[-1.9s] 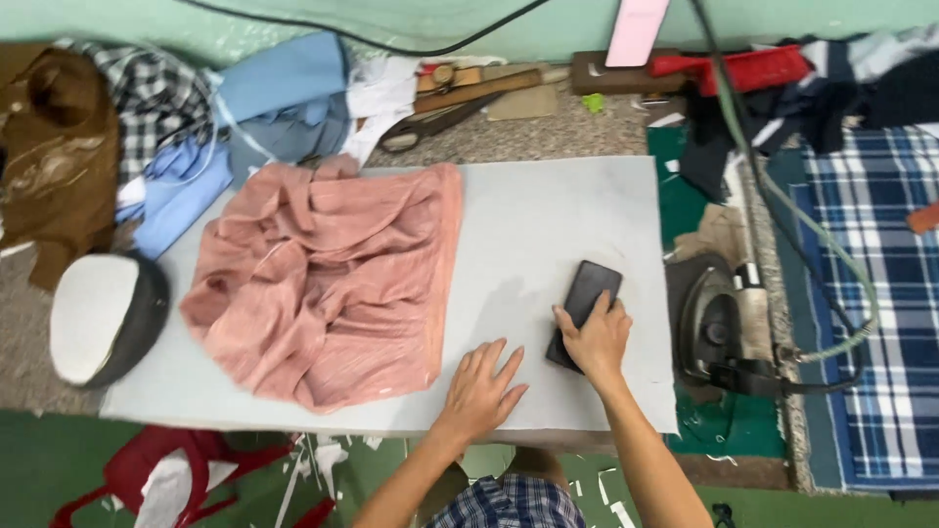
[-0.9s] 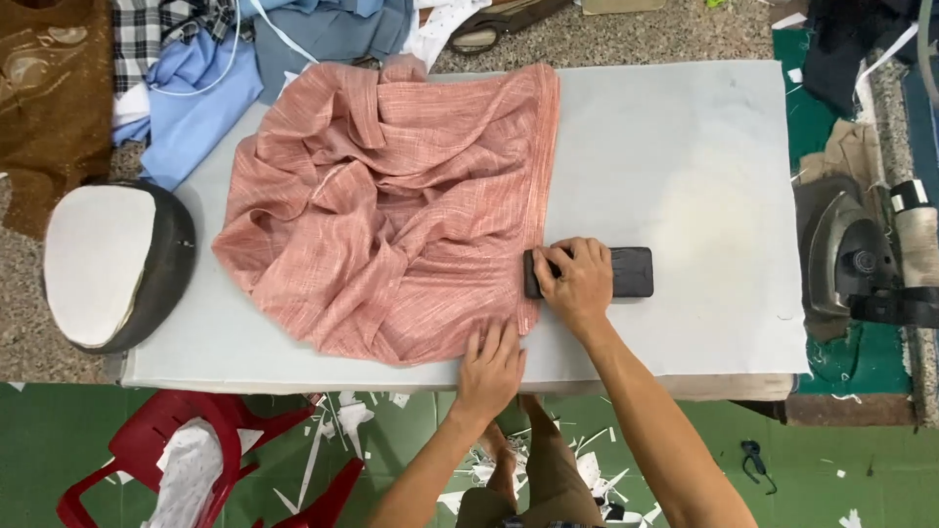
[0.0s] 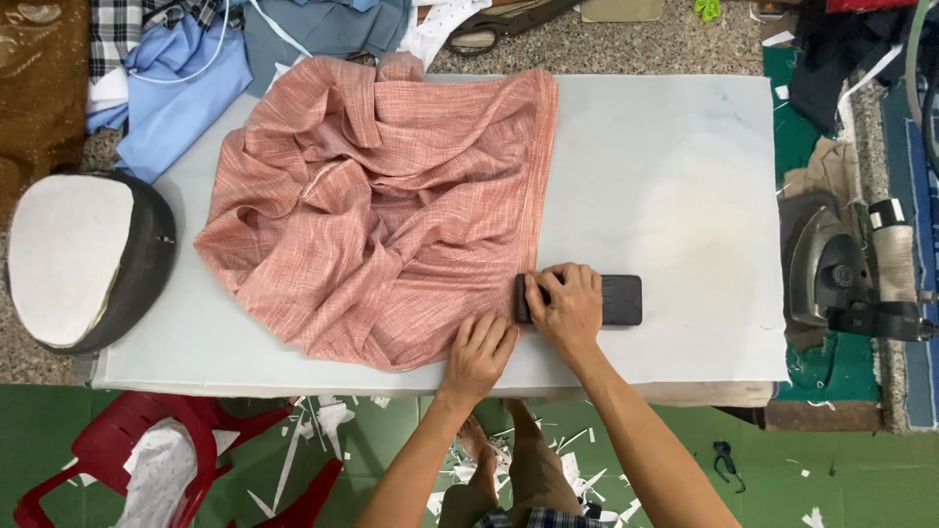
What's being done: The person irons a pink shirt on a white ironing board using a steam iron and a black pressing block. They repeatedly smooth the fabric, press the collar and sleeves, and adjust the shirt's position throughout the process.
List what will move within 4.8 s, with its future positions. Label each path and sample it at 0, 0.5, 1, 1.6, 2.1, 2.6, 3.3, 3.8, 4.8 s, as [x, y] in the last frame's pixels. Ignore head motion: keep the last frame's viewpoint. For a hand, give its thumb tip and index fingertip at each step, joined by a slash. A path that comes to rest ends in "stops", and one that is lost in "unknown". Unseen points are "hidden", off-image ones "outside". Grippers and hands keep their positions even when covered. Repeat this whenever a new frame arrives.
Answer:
pink shirt: [381, 210] [383, 207] [382, 208] [389, 211] [387, 214] [389, 209] [389, 211] [388, 210] [379, 166]
black pressing block: [578, 299] [585, 248] [579, 300] [580, 272] [582, 275] [582, 285] [581, 276] [581, 267] [604, 198]
left hand: [513, 331]/[515, 328] [512, 332]/[514, 328] [513, 336]/[513, 331] [514, 336]/[515, 332] [514, 334]/[517, 330] [517, 337]/[517, 332] [516, 335]/[517, 332] [515, 335]/[516, 330] [509, 139]/[505, 146]
right hand: [529, 277]/[537, 280] [536, 222]/[548, 232] [529, 280]/[538, 286] [533, 250]/[542, 256] [534, 253]/[543, 257] [534, 260]/[542, 264] [535, 254]/[541, 256] [535, 243]/[541, 247] [568, 150]/[576, 161]

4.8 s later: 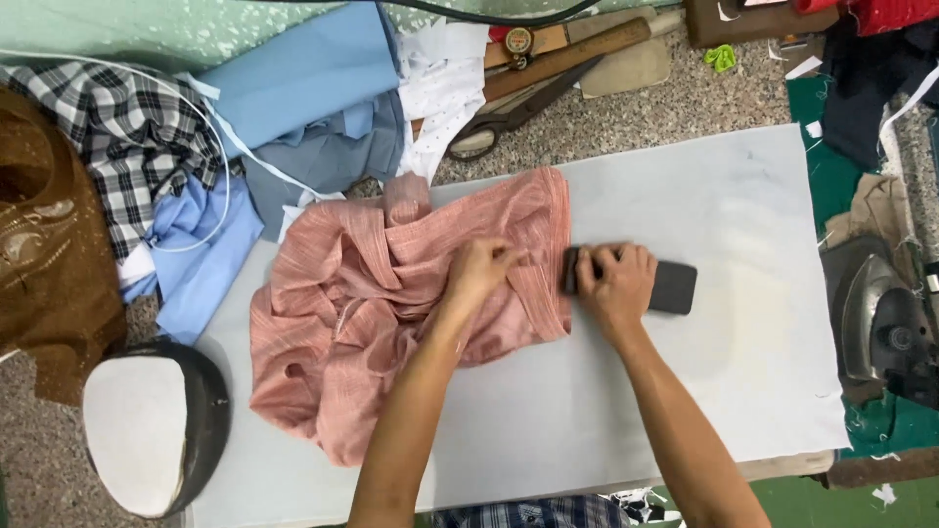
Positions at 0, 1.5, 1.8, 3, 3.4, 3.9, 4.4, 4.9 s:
pink shirt: [399, 293] [458, 435] [458, 440] [460, 410] [461, 407] [563, 481] [499, 420] [449, 385]
black pressing block: [629, 280] [656, 234] stops
steam iron: [895, 326] [895, 326] [895, 326] [895, 326] [895, 326] [895, 326] [908, 338] [689, 455]
left hand: [525, 261]/[521, 263] [578, 420]/[548, 419] [575, 423]/[528, 430] [558, 400]/[531, 412] [558, 397]/[531, 410] [598, 374]/[605, 369] [583, 338]/[577, 321] [580, 326]/[576, 309]
right hand: [586, 251]/[595, 259] [559, 472]/[553, 467] [557, 483]/[562, 476] [561, 504]/[570, 492] [563, 501]/[568, 490] [844, 392]/outside outside/[938, 301] [700, 461]/[704, 412]

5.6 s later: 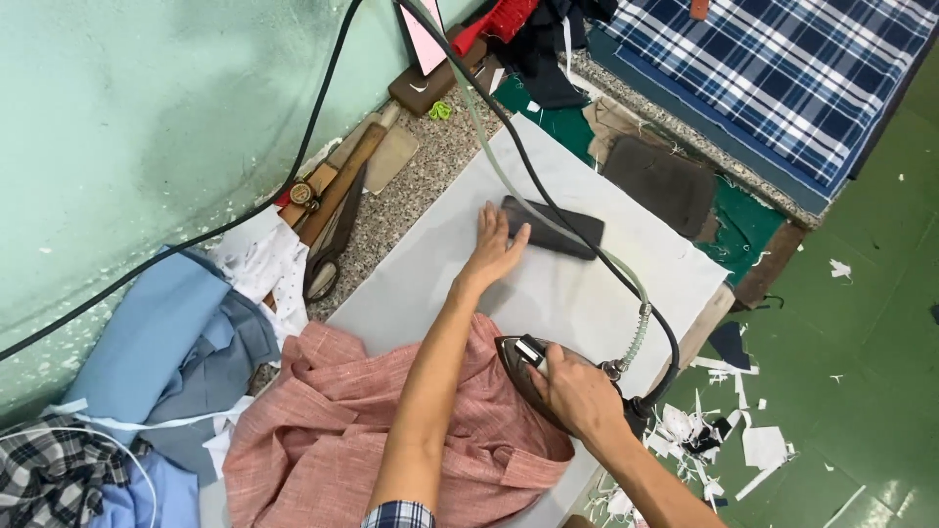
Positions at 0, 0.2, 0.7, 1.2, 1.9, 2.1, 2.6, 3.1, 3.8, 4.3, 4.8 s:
pink shirt: [384, 433] [384, 433] [404, 487] [386, 468] [378, 460] [380, 461] [379, 449] [366, 442] [382, 459] [373, 450] [366, 451]
black pressing block: [552, 227] [611, 225] stops
steam iron: [555, 384] [556, 386] [559, 394] [558, 393] [568, 403] [567, 405] [555, 387] [520, 346] [542, 378] [532, 366] [520, 349]
left hand: [527, 225]/[501, 210] [500, 263]/[484, 250] [375, 335]/[370, 321] [482, 335]/[488, 314] [493, 334]/[495, 327] [491, 334]/[495, 331] [487, 334]/[465, 313] [464, 343]/[448, 321] stops
right hand: [527, 369]/[555, 367] [530, 374]/[553, 367] [533, 378]/[555, 372] [534, 381]/[556, 371] [549, 400]/[566, 384] [548, 400]/[566, 385] [534, 380]/[557, 374] [505, 331]/[531, 331] [525, 360]/[548, 366] [511, 350]/[539, 353] [499, 328]/[529, 329]

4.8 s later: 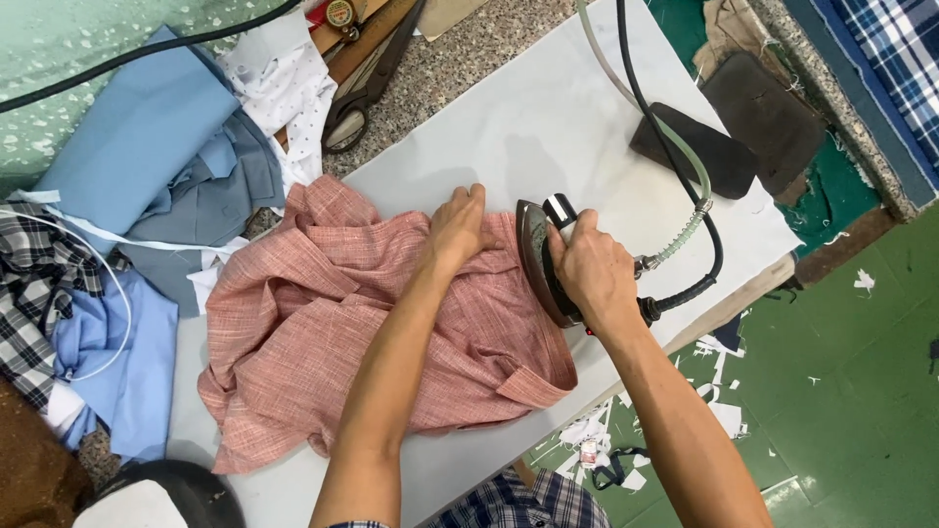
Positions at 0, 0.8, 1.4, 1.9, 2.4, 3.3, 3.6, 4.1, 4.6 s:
pink shirt: [370, 323] [369, 324] [368, 326] [374, 328] [379, 327] [408, 300] [422, 290] [423, 304] [381, 332]
black pressing block: [694, 151] [694, 151] [694, 151] [694, 151] [694, 151] [694, 151] [694, 151] [668, 158] [551, 279]
steam iron: [559, 261] [557, 262] [561, 274] [565, 292] [569, 296] [783, 107] [801, 99] [796, 109] [796, 109]
left hand: [495, 247]/[479, 212] [496, 249]/[478, 209] [497, 245]/[472, 203] [498, 248]/[472, 203] [512, 247]/[474, 204] [513, 246]/[472, 203] [515, 247]/[472, 202] [521, 246]/[478, 200] [511, 241]/[479, 197]
right hand: [545, 231]/[575, 242] [545, 229]/[579, 238] [551, 242]/[582, 252] [556, 264]/[585, 275] [560, 275]/[587, 283] [803, 63]/[818, 57] [797, 133]/[848, 80] [642, 173]/[636, 141] [524, 268]/[535, 237]

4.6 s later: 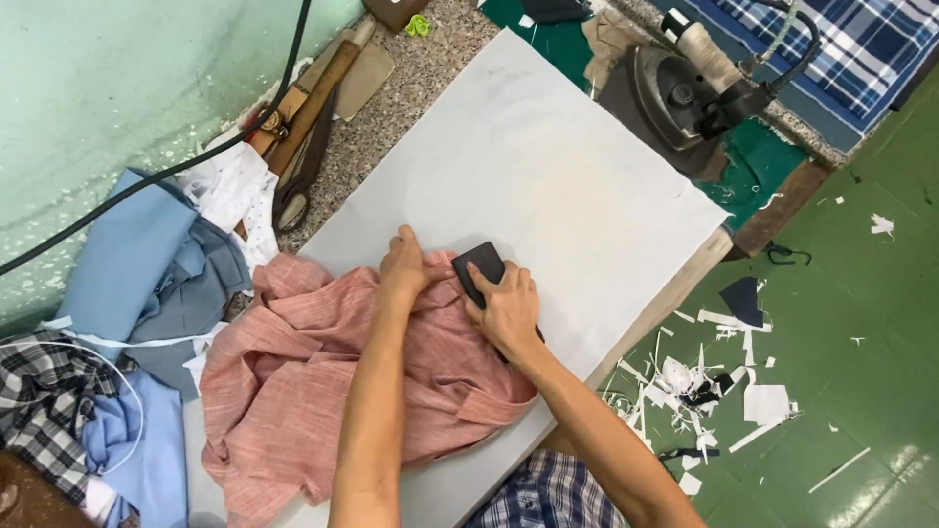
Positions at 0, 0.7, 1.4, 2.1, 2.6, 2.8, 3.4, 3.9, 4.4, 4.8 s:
black pressing block: [497, 301] [496, 297] [496, 299] [496, 299] [494, 299] [494, 297] [482, 246] [542, 302] [548, 324] [549, 326]
left hand: [450, 274]/[414, 241] [452, 279]/[418, 242] [449, 280]/[419, 243] [453, 282]/[418, 244] [450, 279]/[417, 242] [448, 279]/[418, 242] [451, 285]/[420, 245] [452, 285]/[423, 249] [488, 305]/[469, 245] [485, 309]/[467, 247]
right hand: [466, 296]/[470, 266] [462, 293]/[469, 269] [462, 293]/[469, 268] [463, 293]/[470, 269] [464, 291]/[469, 265] [466, 291]/[469, 266] [455, 242]/[455, 217] [526, 343]/[502, 313] [523, 366]/[510, 332] [509, 337]/[510, 316]

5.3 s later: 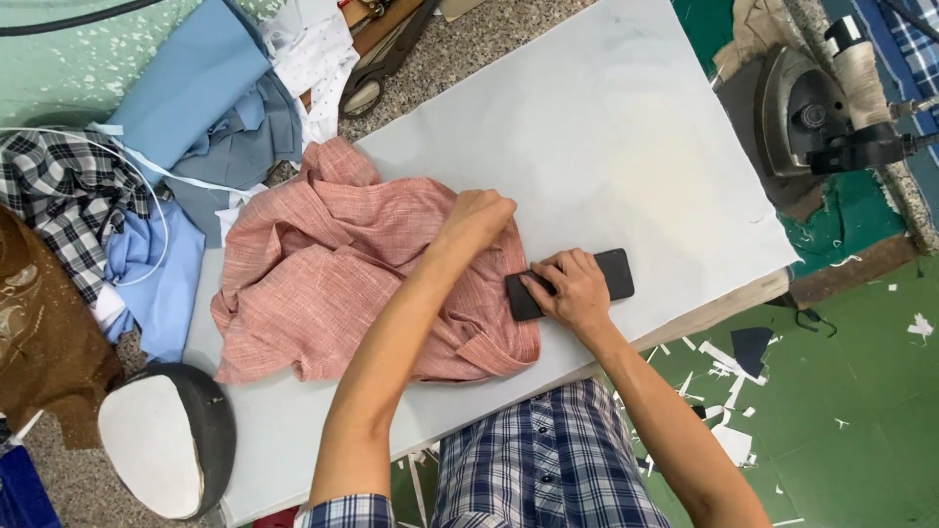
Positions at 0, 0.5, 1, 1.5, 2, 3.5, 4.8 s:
pink shirt: [370, 276] [367, 272] [367, 276] [344, 290] [297, 319] [338, 299] outside
black pressing block: [569, 285] [571, 282] [572, 273] [588, 242] stops
left hand: [493, 225]/[493, 227] [498, 236]/[495, 227] [510, 237]/[501, 233] [470, 345]/[471, 337] [368, 373]/[376, 373] [465, 364]/[456, 339] [155, 475]/[137, 476]
right hand: [525, 275]/[534, 268] [528, 274]/[536, 267] [530, 257]/[536, 253] [530, 320]/[535, 314] [443, 354]/[441, 360] [493, 320]/[518, 342] [221, 415]/[223, 416]

